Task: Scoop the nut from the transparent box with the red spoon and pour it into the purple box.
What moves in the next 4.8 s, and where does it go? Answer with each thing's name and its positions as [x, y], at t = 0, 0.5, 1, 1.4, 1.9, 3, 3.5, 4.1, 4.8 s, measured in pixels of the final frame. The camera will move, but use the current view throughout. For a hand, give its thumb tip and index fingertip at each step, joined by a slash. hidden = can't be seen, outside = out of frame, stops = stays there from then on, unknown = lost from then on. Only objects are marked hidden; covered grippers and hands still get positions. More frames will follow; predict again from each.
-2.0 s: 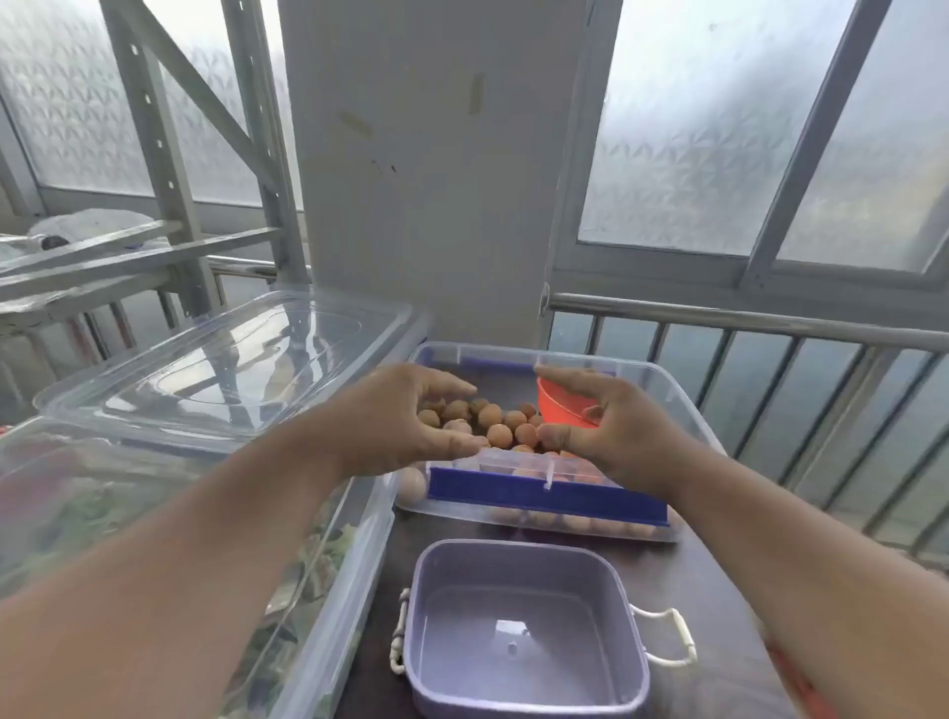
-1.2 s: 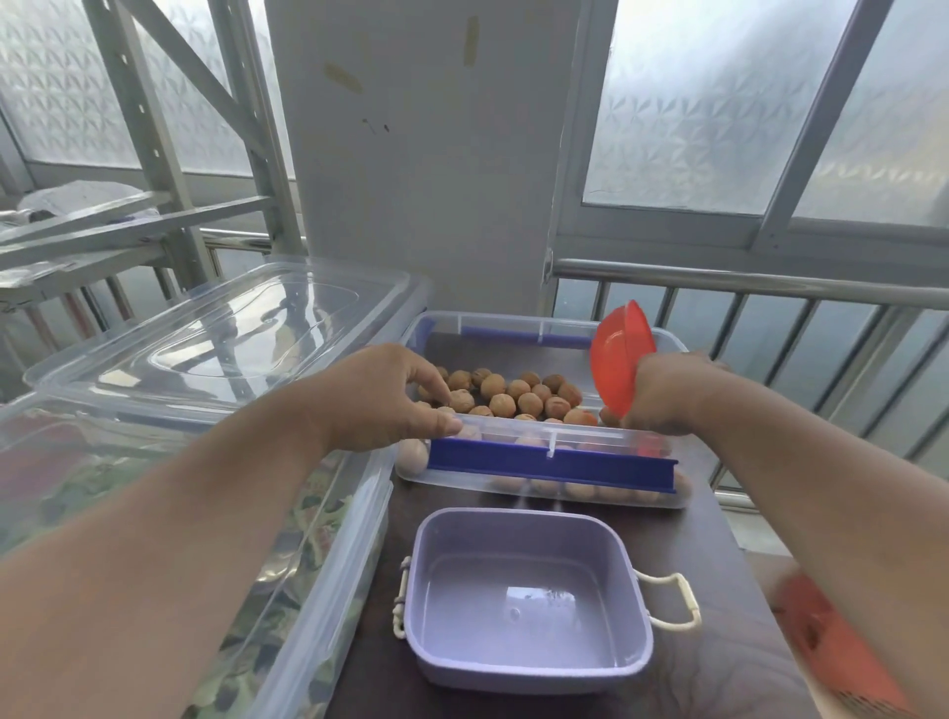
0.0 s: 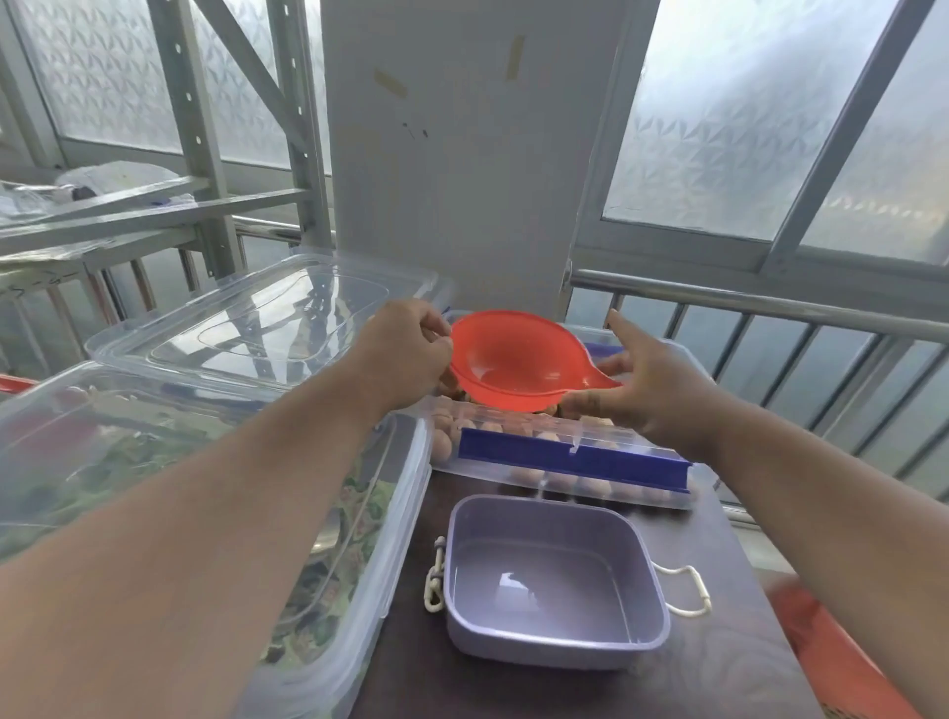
red plastic scoop: [519, 360] [567, 346] [549, 361] [537, 368] [519, 378] [569, 397] [569, 456] [556, 536] [558, 468]
bunch of walnuts: hidden hidden hidden hidden hidden [529, 424] [527, 486] [525, 567] [511, 584]
left hand: [437, 343]/[447, 341] [492, 396]/[482, 349] [493, 404]/[469, 354] [495, 405]/[470, 363] [493, 404]/[465, 366] [483, 348]/[500, 326] [489, 397]/[506, 382] [497, 408]/[514, 398] [499, 390]/[510, 390]
right hand: [561, 407]/[603, 316] [610, 388]/[595, 281] [621, 371]/[551, 302] [588, 414]/[556, 318] [543, 426]/[548, 343] [639, 480]/[621, 349] [643, 544]/[628, 386] [629, 628]/[624, 462] [652, 552]/[635, 427]

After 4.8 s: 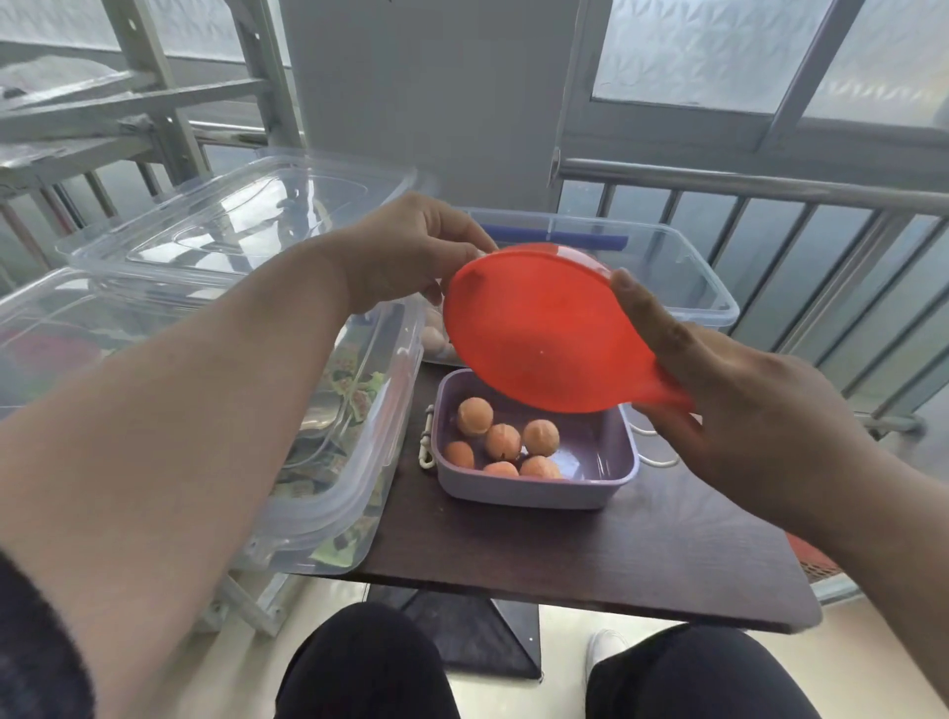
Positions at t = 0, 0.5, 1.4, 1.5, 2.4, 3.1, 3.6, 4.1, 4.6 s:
red plastic scoop: [546, 329] [535, 362] [545, 200] [527, 210] [492, 263] [487, 283] [493, 257] [526, 215] [556, 244]
bunch of walnuts: hidden hidden hidden hidden hidden [456, 297] [466, 282] [498, 245] [519, 286]
left hand: [486, 264]/[497, 268] [449, 263]/[462, 247] [450, 279]/[452, 290] [450, 281]/[450, 293] [451, 277]/[432, 243] [453, 279]/[409, 256] [410, 267]/[414, 261] [439, 268]/[429, 238] [460, 243]/[481, 220]
right hand: [635, 397]/[618, 270] [626, 422]/[593, 302] [604, 237]/[559, 140] [591, 228]/[535, 150] [549, 298]/[491, 211] [513, 313]/[525, 262] [520, 296]/[515, 226] [579, 266]/[558, 183] [620, 318]/[627, 181]

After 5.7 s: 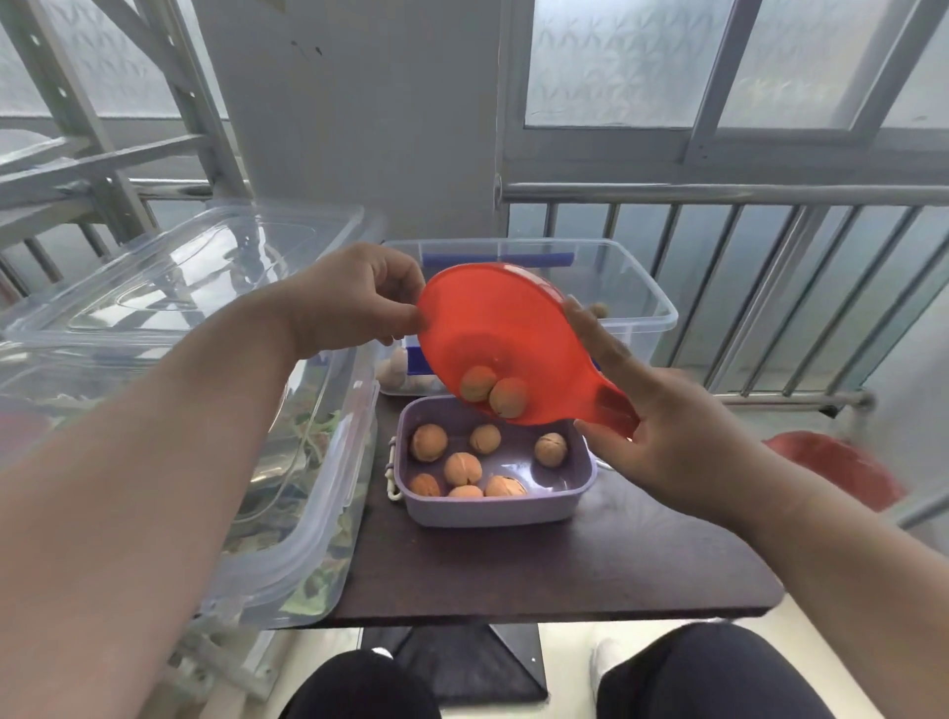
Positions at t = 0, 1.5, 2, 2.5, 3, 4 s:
red plastic scoop: [509, 344] [448, 246] [439, 273] [435, 292] [471, 274] [447, 296]
bunch of walnuts: [492, 400] [510, 437] stops
left hand: [434, 323]/[420, 320] [388, 316]/[392, 326] [397, 319]/[394, 326] [389, 324]/[386, 328] [394, 319]/[372, 262] [403, 320]/[355, 297]
right hand: [575, 425]/[567, 296] [512, 262]/[439, 195] [491, 258]/[423, 223] [492, 265]/[418, 247] [527, 295]/[492, 220] [498, 333]/[464, 288]

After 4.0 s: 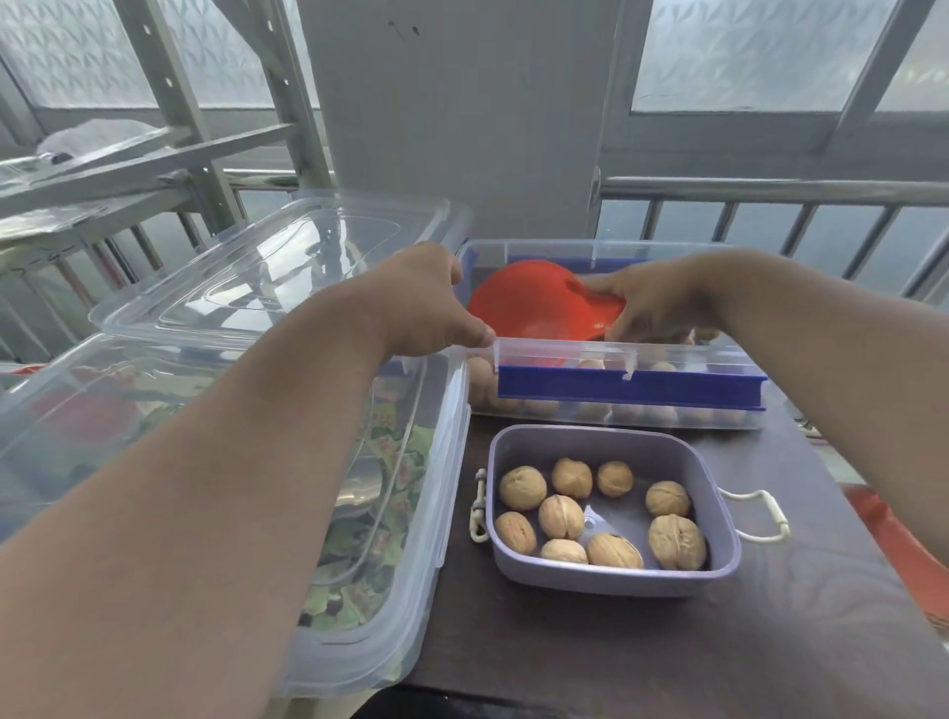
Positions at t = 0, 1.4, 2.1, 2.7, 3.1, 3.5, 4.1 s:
red plastic scoop: [540, 305] [535, 300] [572, 264] [640, 374] [645, 416] [653, 389] [636, 388]
clear box with blue latches: [615, 336] [631, 332] [662, 351] stops
bunch of walnuts: hidden [520, 333] [543, 306] [611, 420] [608, 455] [624, 507] [624, 507]
left hand: [496, 335]/[447, 307] [497, 336]/[472, 263] [499, 248]/[497, 263] [532, 315]/[542, 305] [535, 345]/[556, 321] [546, 342]/[575, 309] [556, 333]/[561, 311]
right hand: [597, 352]/[557, 296] [554, 354]/[569, 258] [651, 340]/[624, 205] [730, 478]/[739, 281] [726, 528]/[752, 345] [756, 492]/[737, 329] [736, 494]/[718, 329]

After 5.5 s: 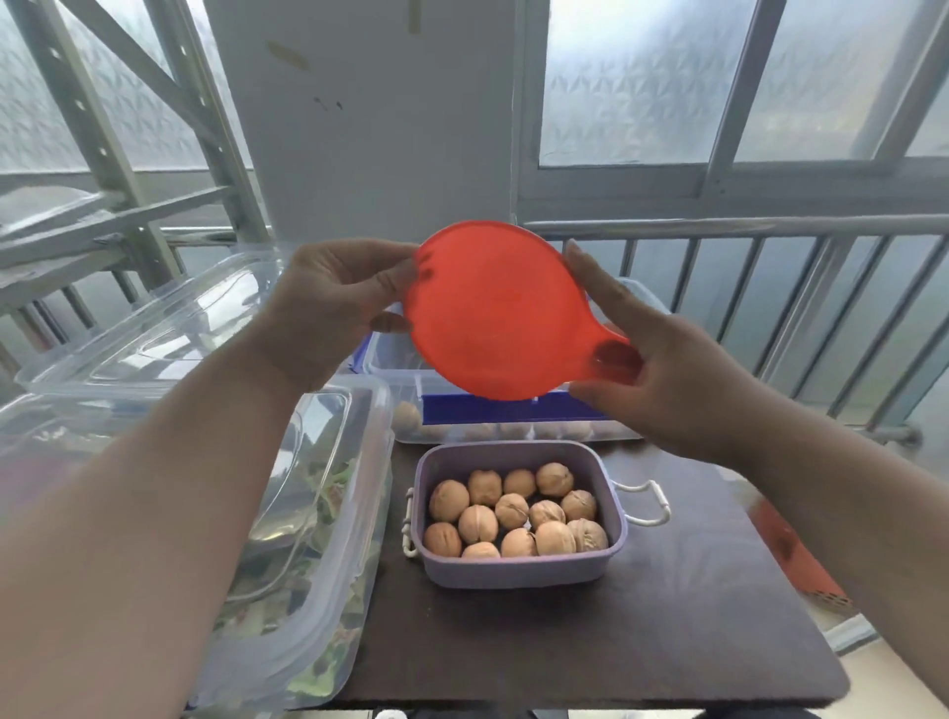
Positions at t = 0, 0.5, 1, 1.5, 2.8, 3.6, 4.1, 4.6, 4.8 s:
red plastic scoop: [501, 311] [512, 274] [530, 323] [491, 337] [521, 317] [527, 432] [513, 414] [511, 378] [499, 403]
bunch of walnuts: hidden hidden hidden hidden [482, 345] [493, 478] [488, 477] [486, 495] [486, 495]
left hand: [413, 269]/[428, 261] [429, 345]/[443, 315] [432, 370]/[451, 368] [433, 369]/[444, 349] [442, 304]/[428, 273] [457, 354]/[468, 337] [454, 318]/[465, 339] [446, 290]/[457, 333] [454, 311]/[441, 355]
right hand: [575, 379]/[571, 235] [556, 323]/[529, 214] [591, 349]/[540, 270] [533, 377]/[503, 293] [594, 365]/[550, 302] [587, 515]/[579, 352] [587, 488]/[556, 351] [604, 461]/[558, 326] [582, 481]/[534, 352]

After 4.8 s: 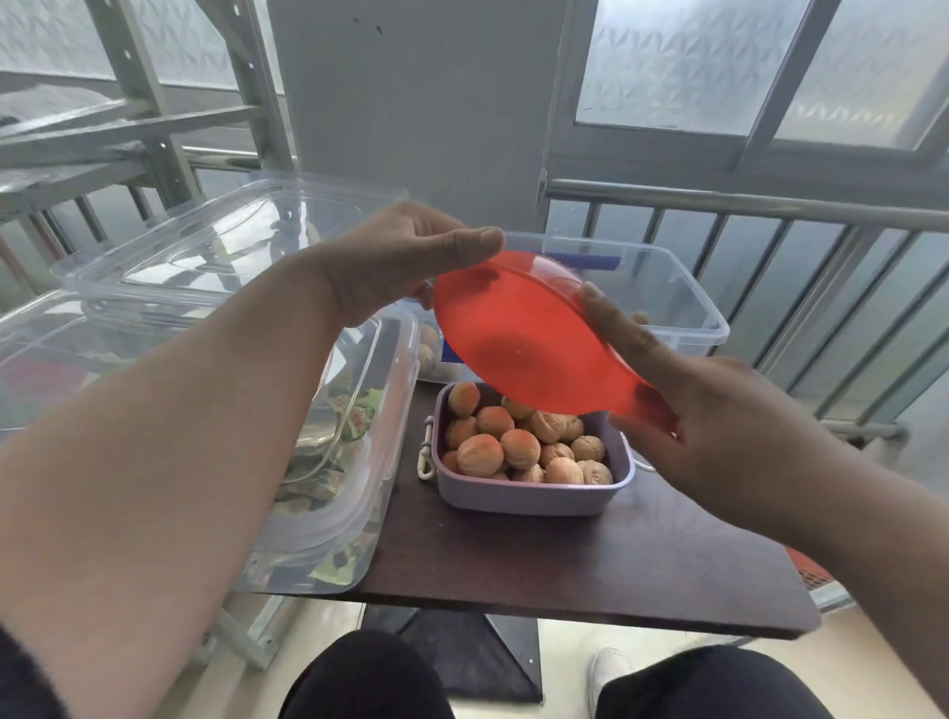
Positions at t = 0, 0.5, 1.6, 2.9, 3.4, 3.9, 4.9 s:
red plastic scoop: [534, 332] [536, 336] [534, 219] [486, 303] [489, 298] [506, 270] [569, 265]
clear box with blue latches: [575, 310] [575, 310] [575, 310] [543, 298] [545, 291] [559, 292] [614, 304]
bunch of walnuts: hidden hidden hidden hidden [469, 310] [482, 288] [540, 294]
left hand: [503, 234]/[477, 285] [503, 254]/[478, 290] [467, 284]/[447, 240] [467, 304]/[441, 244] [472, 305]/[441, 242] [461, 312]/[438, 314] [483, 258]/[489, 236]
right hand: [603, 414]/[578, 280] [611, 408]/[575, 286] [562, 278]/[578, 157] [534, 339]/[509, 336] [506, 328]/[504, 285] [532, 305]/[530, 245] [630, 327]/[634, 209]

